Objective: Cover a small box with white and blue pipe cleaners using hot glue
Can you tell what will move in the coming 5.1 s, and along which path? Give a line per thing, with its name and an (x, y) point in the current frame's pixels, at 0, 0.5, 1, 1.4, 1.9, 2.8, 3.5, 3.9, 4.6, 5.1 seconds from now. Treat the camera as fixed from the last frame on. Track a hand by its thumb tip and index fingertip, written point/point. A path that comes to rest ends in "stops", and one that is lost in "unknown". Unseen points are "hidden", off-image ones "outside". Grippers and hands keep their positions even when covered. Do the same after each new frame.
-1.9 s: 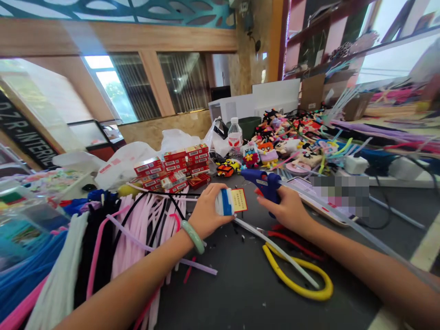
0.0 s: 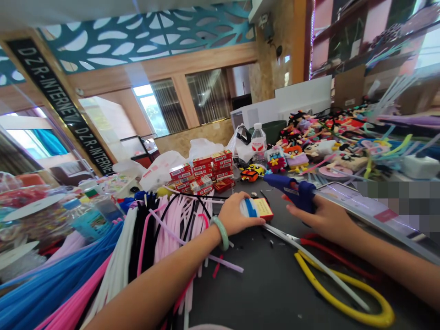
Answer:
small box wrapped in white and blue pipe cleaners: (256, 209) (252, 204) (247, 200) (252, 203) (242, 198) stops
dark blue hot glue gun: (297, 191) (303, 188) (293, 182) (282, 186) (292, 184) (278, 200) stops
left hand: (267, 222)/(253, 202) (262, 216)/(247, 198) (254, 213)/(241, 191) (258, 217)/(246, 195) (243, 205)/(238, 191) (233, 200)/(229, 189) stops
right hand: (288, 205)/(287, 205) (291, 205)/(284, 199) (286, 199)/(281, 199) (275, 204)/(283, 209) (284, 201)/(283, 203) (280, 222)/(281, 223) (280, 225)/(282, 226) stops

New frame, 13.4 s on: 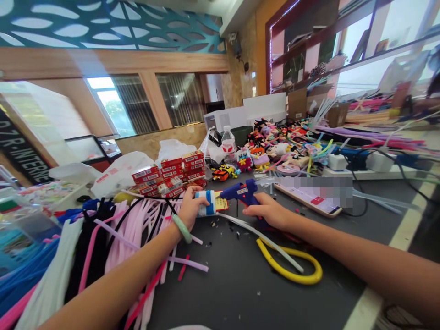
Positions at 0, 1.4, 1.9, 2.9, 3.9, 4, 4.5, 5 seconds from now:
small box wrapped in white and blue pipe cleaners: (211, 202) (207, 196) (206, 194) (206, 196) (210, 199) (210, 199) (212, 200) (210, 195)
left hand: (207, 203)/(201, 190) (204, 196)/(194, 188) (204, 193)/(192, 188) (204, 194)/(194, 188) (207, 198)/(199, 189) (207, 198)/(199, 189) (209, 204)/(202, 189) (203, 204)/(206, 193)

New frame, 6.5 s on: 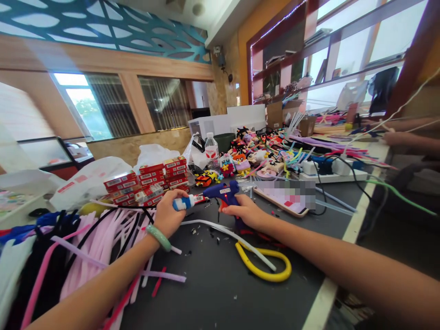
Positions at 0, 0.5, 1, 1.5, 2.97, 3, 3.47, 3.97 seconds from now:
dark blue hot glue gun: (225, 191) (224, 190) (231, 192) (235, 192) (233, 197) (233, 196) (227, 179) hidden
left hand: (182, 210)/(187, 200) (181, 211)/(184, 199) (187, 203)/(175, 193) (187, 199)/(174, 191) (189, 203)/(176, 194) stops
right hand: (220, 211)/(224, 213) (223, 207)/(230, 210) (231, 202)/(232, 197) (245, 210)/(252, 206) (240, 205)/(243, 200) (240, 205)/(243, 199) (230, 190)/(234, 184) unknown

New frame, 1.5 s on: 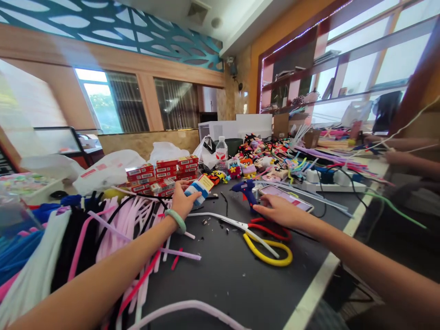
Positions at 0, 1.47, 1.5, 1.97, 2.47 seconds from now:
dark blue hot glue gun: (245, 189) (242, 194) (242, 194) (237, 179) hidden
right hand: (252, 207)/(257, 205) (246, 204)/(248, 199) (246, 204)/(248, 199) (238, 189)/(241, 184) unknown

